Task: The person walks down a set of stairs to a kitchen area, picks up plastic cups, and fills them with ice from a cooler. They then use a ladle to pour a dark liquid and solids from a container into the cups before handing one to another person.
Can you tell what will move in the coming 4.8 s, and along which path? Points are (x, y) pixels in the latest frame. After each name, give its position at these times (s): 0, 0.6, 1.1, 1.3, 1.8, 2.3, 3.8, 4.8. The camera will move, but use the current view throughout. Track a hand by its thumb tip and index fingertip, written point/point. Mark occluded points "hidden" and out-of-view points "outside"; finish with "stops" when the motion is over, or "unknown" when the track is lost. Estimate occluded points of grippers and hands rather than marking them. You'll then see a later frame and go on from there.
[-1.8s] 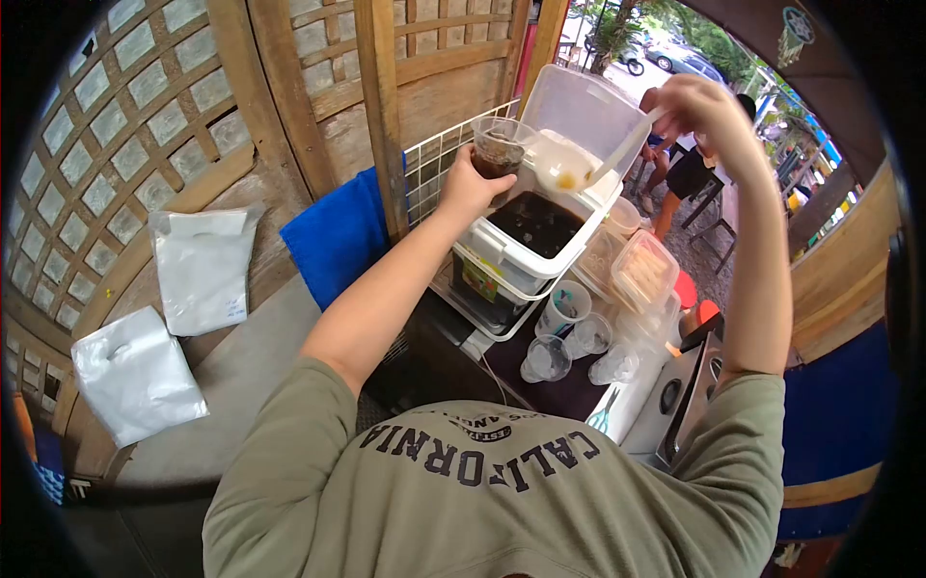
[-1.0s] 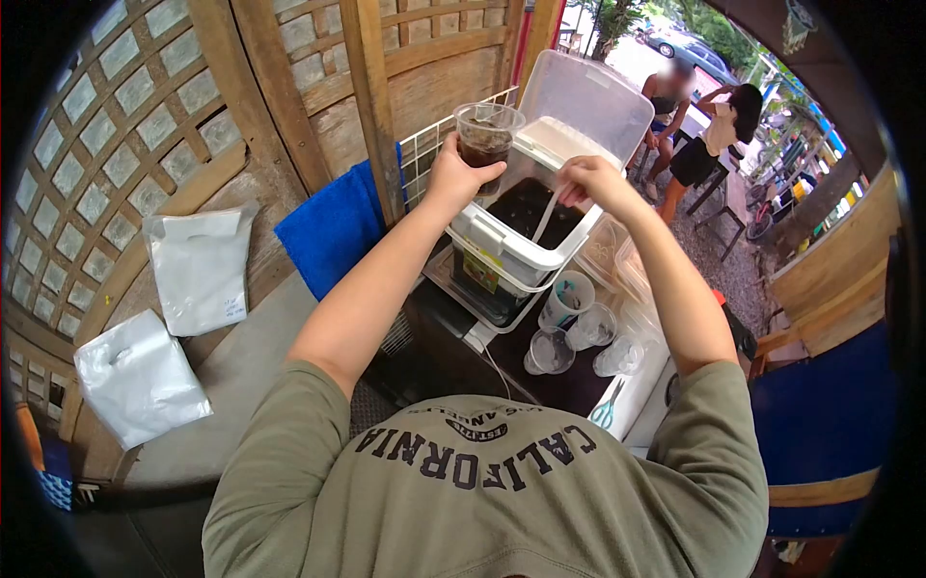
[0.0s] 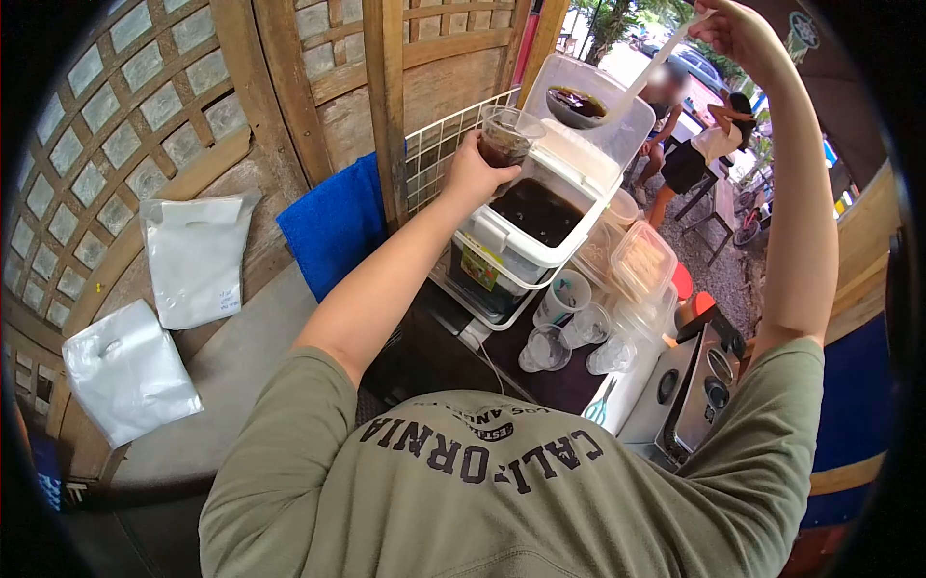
clear plastic cup: (506, 142) (529, 147) (534, 145) (535, 146) (534, 146) hidden (633, 110) (712, 169)
translucent plastic ladle: (616, 110) (600, 114) (607, 114) (614, 112) (622, 112) (626, 98) (568, 216) hidden
left hand: (517, 169)/(485, 135) (540, 172)/(510, 136) (544, 173)/(514, 137) stops
right hand: (707, 0)/(702, 10) outside/(673, 10) (666, 0)/(663, 18) (668, 4)/(663, 20) (659, 22)/(659, 44) (657, 38)/(661, 57) (561, 180)/(564, 188) (583, 200)/(576, 195)

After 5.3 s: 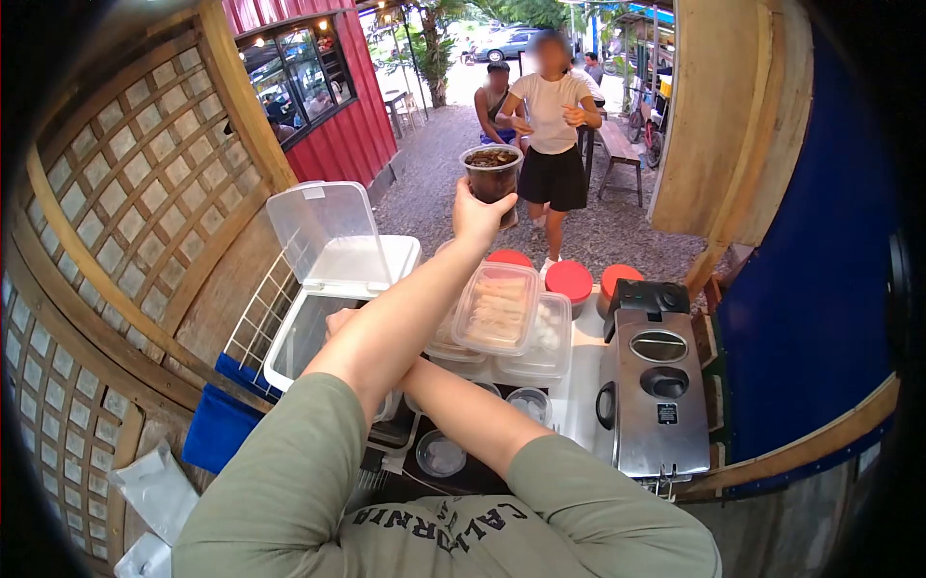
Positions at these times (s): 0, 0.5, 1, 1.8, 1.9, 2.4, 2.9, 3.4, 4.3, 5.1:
clear plastic cup: (492, 176) (499, 174) (493, 173) (461, 213) stops
clear plastic cup: (441, 454) (441, 454) (441, 454) (441, 454) (441, 454) (441, 452) (368, 470) (239, 405) (266, 325) (269, 309)
translucent plastic ladle: hidden hidden hidden hidden hidden (332, 349) (311, 369) (306, 357) (254, 275) (192, 365)
left hand: (514, 196)/(473, 175) (520, 194)/(482, 175) (514, 191)/(479, 175) (305, 376)/(318, 379) (341, 454)/(348, 455) (447, 476)/(433, 433) (387, 496)/(372, 460) (259, 415)/(241, 391) (283, 338)/(263, 322) (288, 317)/(270, 317)
right hand: (331, 338)/(329, 337) (332, 338)/(341, 336) (332, 337)/(337, 333) (330, 350)/(327, 343) (329, 356)/(330, 352) (322, 313)/(328, 318) (306, 350)/(310, 356) (293, 271)/(301, 282) (202, 118)/(210, 133) (214, 397)/(217, 381)

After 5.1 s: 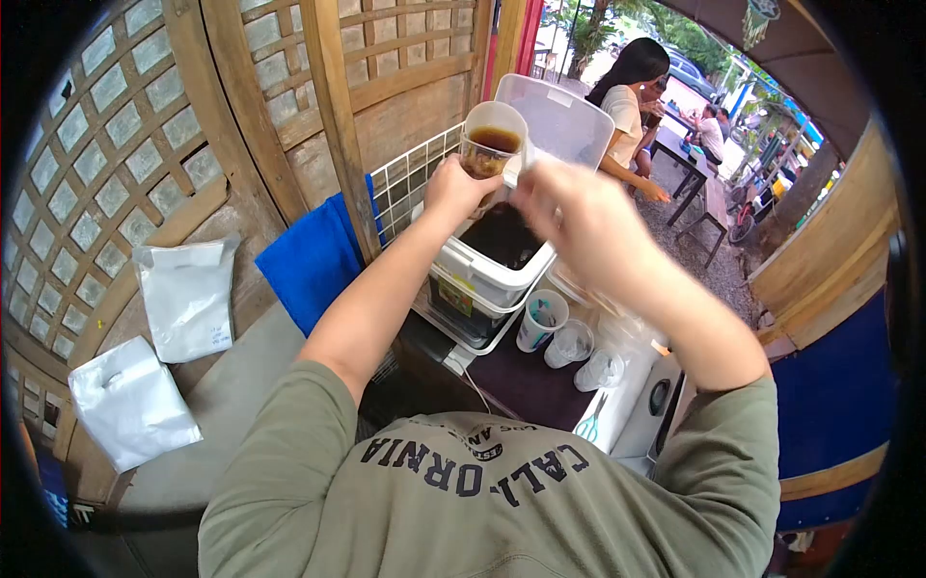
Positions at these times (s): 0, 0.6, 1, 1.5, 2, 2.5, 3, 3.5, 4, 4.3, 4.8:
clear plastic cup: (485, 162) (449, 156) (445, 155) (444, 159) (444, 158) (470, 171) (491, 168) (496, 169) (492, 163) stops
translucent plastic ladle: (512, 156) (549, 196) (538, 215) (528, 235) (550, 181) (560, 127) (549, 126) (551, 119) (544, 113) (544, 106) (537, 96)
left hand: (502, 179)/(468, 168) (471, 172)/(439, 158) (468, 171)/(432, 158) (468, 177)/(434, 159) (466, 174)/(434, 159) (487, 192)/(459, 173) (507, 191)/(478, 169) (509, 188)/(481, 168) (510, 183)/(481, 163) stops
right hand: (524, 201)/(534, 189) (595, 122)/(587, 127) (491, 245)/(495, 243) (556, 170)/(551, 182) (613, 67)/(610, 82) outside/(639, 6) (614, 3)/(609, 14) (595, 7)/(597, 27) (581, 11)/(589, 33) (573, 14)/(583, 35) (564, 20)/(578, 41)

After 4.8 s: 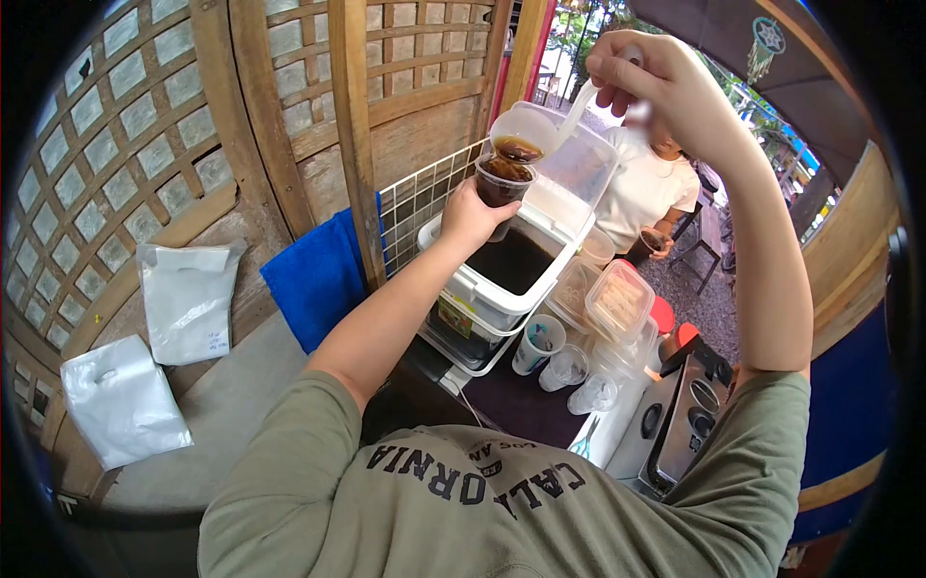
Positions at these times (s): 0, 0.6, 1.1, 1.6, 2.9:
clear plastic cup: (501, 184) (498, 183) (481, 196) (499, 292) (524, 382)
translucent plastic ladle: (560, 134) (558, 139) (570, 178) (536, 255) hidden
left hand: (517, 207)/(490, 186) (514, 204)/(487, 185) (502, 219)/(477, 190) (518, 325)/(499, 285) (521, 401)/(517, 367)
right hand: (593, 64)/(602, 83) (617, 66)/(616, 80) (623, 87)/(614, 97) (524, 225)/(533, 235) (559, 248)/(563, 241)

